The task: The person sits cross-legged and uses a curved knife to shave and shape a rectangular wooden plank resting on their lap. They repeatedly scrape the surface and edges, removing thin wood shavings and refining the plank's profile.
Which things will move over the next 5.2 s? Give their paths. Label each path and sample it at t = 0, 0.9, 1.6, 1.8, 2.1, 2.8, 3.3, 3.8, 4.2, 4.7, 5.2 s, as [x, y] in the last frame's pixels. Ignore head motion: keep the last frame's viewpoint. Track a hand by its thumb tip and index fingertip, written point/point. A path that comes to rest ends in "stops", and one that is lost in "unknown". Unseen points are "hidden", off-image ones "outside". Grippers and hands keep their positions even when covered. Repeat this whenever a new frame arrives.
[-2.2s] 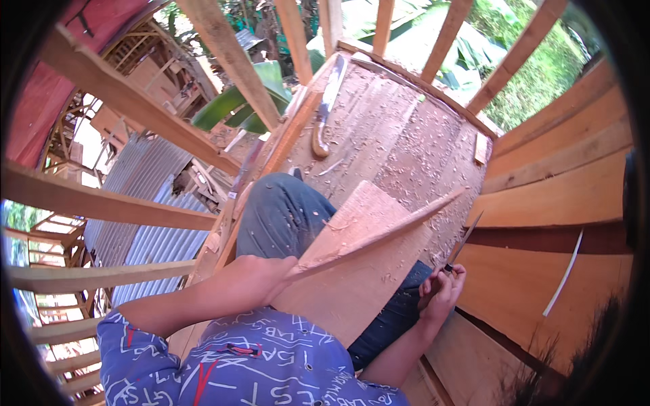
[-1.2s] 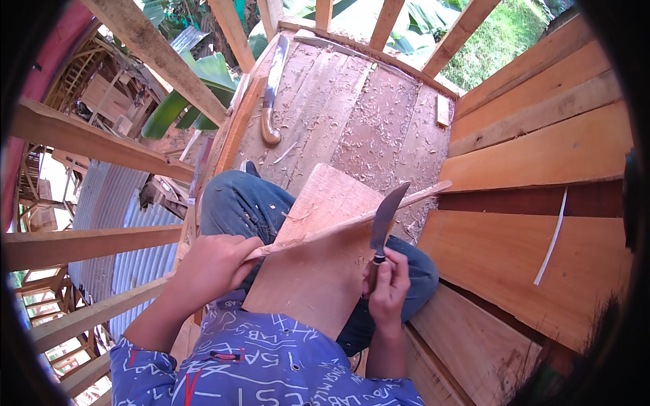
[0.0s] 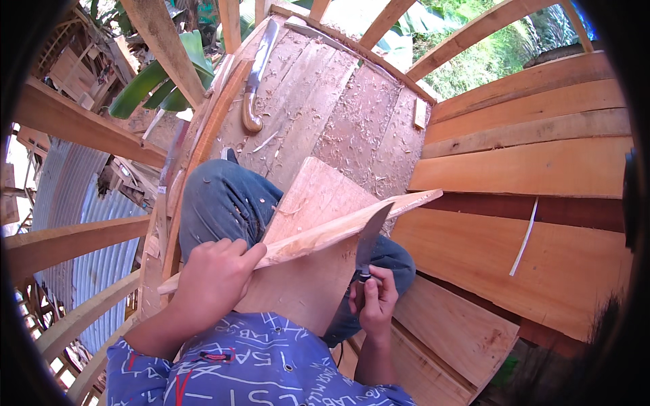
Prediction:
long pale notched wooden plank: [315, 239] [311, 240] [309, 238] [308, 237] [307, 234] [307, 228] stops
short curved knife with dark blade: [364, 257] [345, 259] [353, 251] [353, 249] [354, 246] [376, 232] [310, 255] [356, 231] [338, 237] [342, 233] [362, 222]
left hand: [248, 268]/[250, 260] [249, 269]/[250, 260] [247, 267]/[246, 255] [248, 265]/[247, 253] [250, 258]/[247, 250] [250, 257]/[246, 247] [247, 256]/[245, 242] [245, 259]/[245, 243] [244, 258]/[243, 242] stops
right hand: [369, 280]/[367, 268] [349, 284]/[346, 271] [356, 273]/[355, 259] [354, 270]/[353, 258] [354, 269]/[351, 261] [376, 252]/[371, 240] [326, 271]/[321, 256] [358, 253]/[355, 240] [341, 263]/[336, 252] [345, 257]/[340, 243] [362, 244]/[359, 231]

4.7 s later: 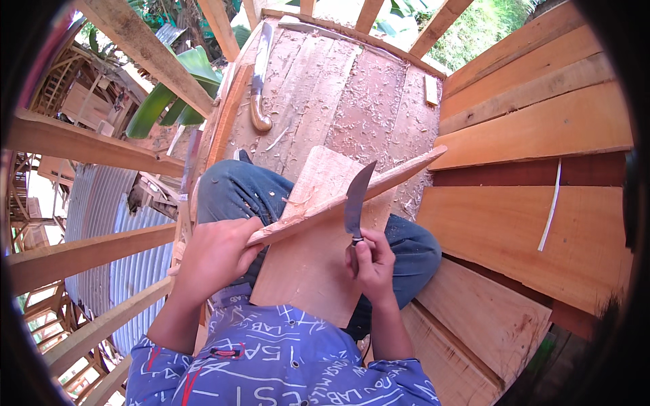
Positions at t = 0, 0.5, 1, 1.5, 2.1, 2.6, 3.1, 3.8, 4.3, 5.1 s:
long pale notched wooden plank: [314, 216] [312, 216] [315, 216] [334, 242] [340, 235] [337, 230] [338, 224] [336, 220] [332, 211] [332, 205]
short curved knife with dark blade: [353, 218] [373, 206] [349, 224] [400, 259] [349, 278] [354, 270] [361, 260] [359, 243] [341, 245] [324, 239]
left hand: [256, 250]/[252, 235] [257, 247]/[249, 236] [257, 252]/[255, 238] [265, 296]/[278, 261] [264, 292]/[279, 257] [260, 287]/[278, 253] [258, 285]/[277, 251] [254, 283]/[270, 249] [253, 274]/[269, 241] [253, 265]/[267, 238]
right hand: [359, 243]/[353, 229] [376, 228]/[372, 215] [354, 248]/[352, 236] [392, 271]/[401, 263] [343, 286]/[363, 293] [345, 275]/[377, 281] [352, 263]/[384, 270] [353, 250]/[370, 264] [333, 251]/[367, 260] [326, 246]/[350, 255]

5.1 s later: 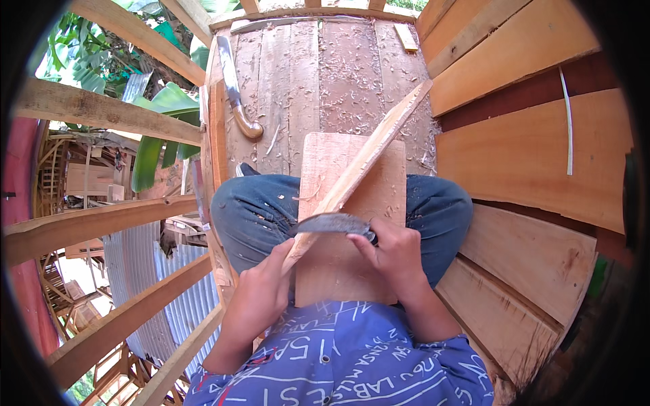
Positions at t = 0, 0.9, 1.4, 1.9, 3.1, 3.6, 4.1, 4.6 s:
short curved knife with dark blade: [346, 224] [350, 214] [349, 218] [351, 216] [401, 179] [358, 208] [387, 197] [467, 170]
right hand: [351, 232]/[378, 233] [347, 231]/[369, 232] [366, 247]/[357, 243] [367, 239]/[365, 226] [404, 209]/[397, 207] [372, 240]/[367, 227] [384, 235]/[389, 221] [442, 196]/[444, 191]

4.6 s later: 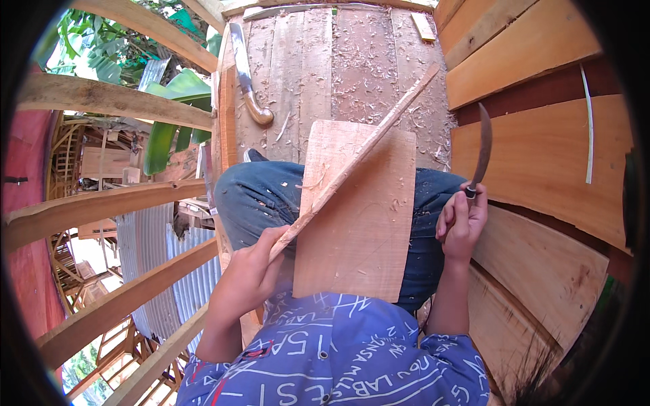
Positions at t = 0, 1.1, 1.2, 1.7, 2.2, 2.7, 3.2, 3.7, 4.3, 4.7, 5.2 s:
long pale notched wooden plank: [338, 180] [338, 177] [339, 179] [354, 191] [342, 206] [326, 203] stops
short curved knife with dark blade: [480, 167] [361, 208] [387, 197] [447, 168] [433, 191] [408, 202] [383, 223] [422, 204] [398, 212] [414, 206] [379, 225]
left hand: [279, 257]/[285, 232] [280, 255]/[284, 230] [281, 255]/[286, 230] [296, 275]/[302, 239] [270, 286]/[287, 245] [269, 272]/[282, 232] [266, 272]/[280, 231] [266, 272]/[277, 231] stops
right hand: [452, 193]/[455, 188] [360, 246]/[369, 223] [379, 235]/[385, 216] [445, 196]/[432, 196] [432, 219]/[421, 221] [407, 231]/[398, 238] [391, 248]/[384, 255] [414, 232]/[399, 241] [403, 239]/[390, 247] [400, 236]/[389, 248] [396, 242]/[386, 250]

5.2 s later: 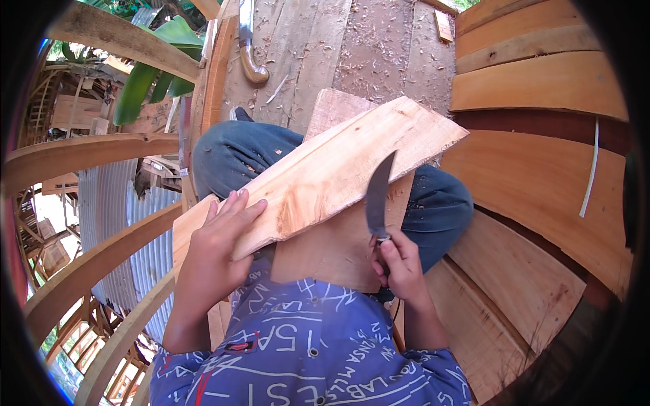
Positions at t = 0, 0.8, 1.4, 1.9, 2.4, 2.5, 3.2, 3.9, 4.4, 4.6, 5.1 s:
long pale notched wooden plank: [323, 177] [322, 178] [321, 179] [319, 181] [315, 180] [315, 178] [327, 162] [327, 156] [328, 155] [321, 152] [319, 150]
short curved knife with dark blade: [376, 213] [360, 223] [358, 222] [356, 220] [392, 207] [407, 199] [348, 218] [375, 189] [348, 203] [345, 200] [432, 183]
right hand: [394, 234]/[378, 240] [374, 246]/[367, 255] [374, 244]/[367, 254] [371, 242]/[361, 248] [390, 235]/[377, 247] [405, 228]/[390, 237] [353, 236]/[371, 244] [374, 202]/[394, 219] [348, 222]/[372, 228] [345, 218]/[371, 230] [424, 200]/[433, 219]

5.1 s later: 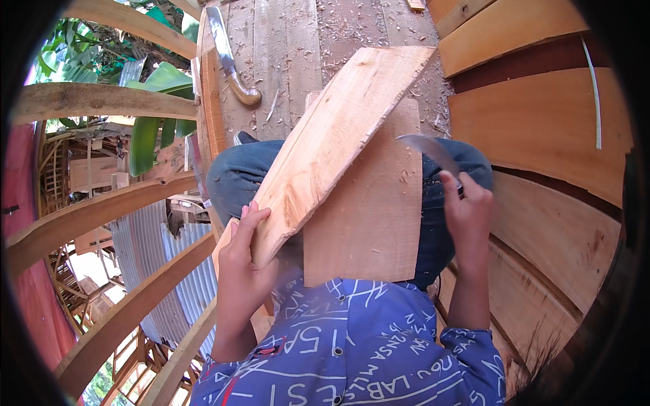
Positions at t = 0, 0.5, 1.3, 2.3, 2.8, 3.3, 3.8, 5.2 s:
long pale notched wooden plank: [317, 152] [314, 148] [309, 147] [314, 145] [315, 145] [312, 143] [312, 145] [309, 139]
short curved knife with dark blade: [439, 155] [368, 176] [366, 168] [361, 184] [354, 205] [351, 208] [364, 181] [348, 201]
left hand: [265, 258]/[267, 213] [280, 253]/[276, 208] [284, 252]/[278, 206] [278, 255]/[275, 211] [276, 255]/[274, 211] [275, 257]/[261, 209] [279, 257]/[254, 217] [274, 258]/[248, 216]
right hand: [434, 174]/[450, 191] [373, 189]/[403, 197] [368, 180]/[404, 189] [378, 228]/[371, 224] [375, 240]/[368, 240] [377, 240]/[367, 243] [395, 206]/[387, 210] [371, 235]/[365, 227]

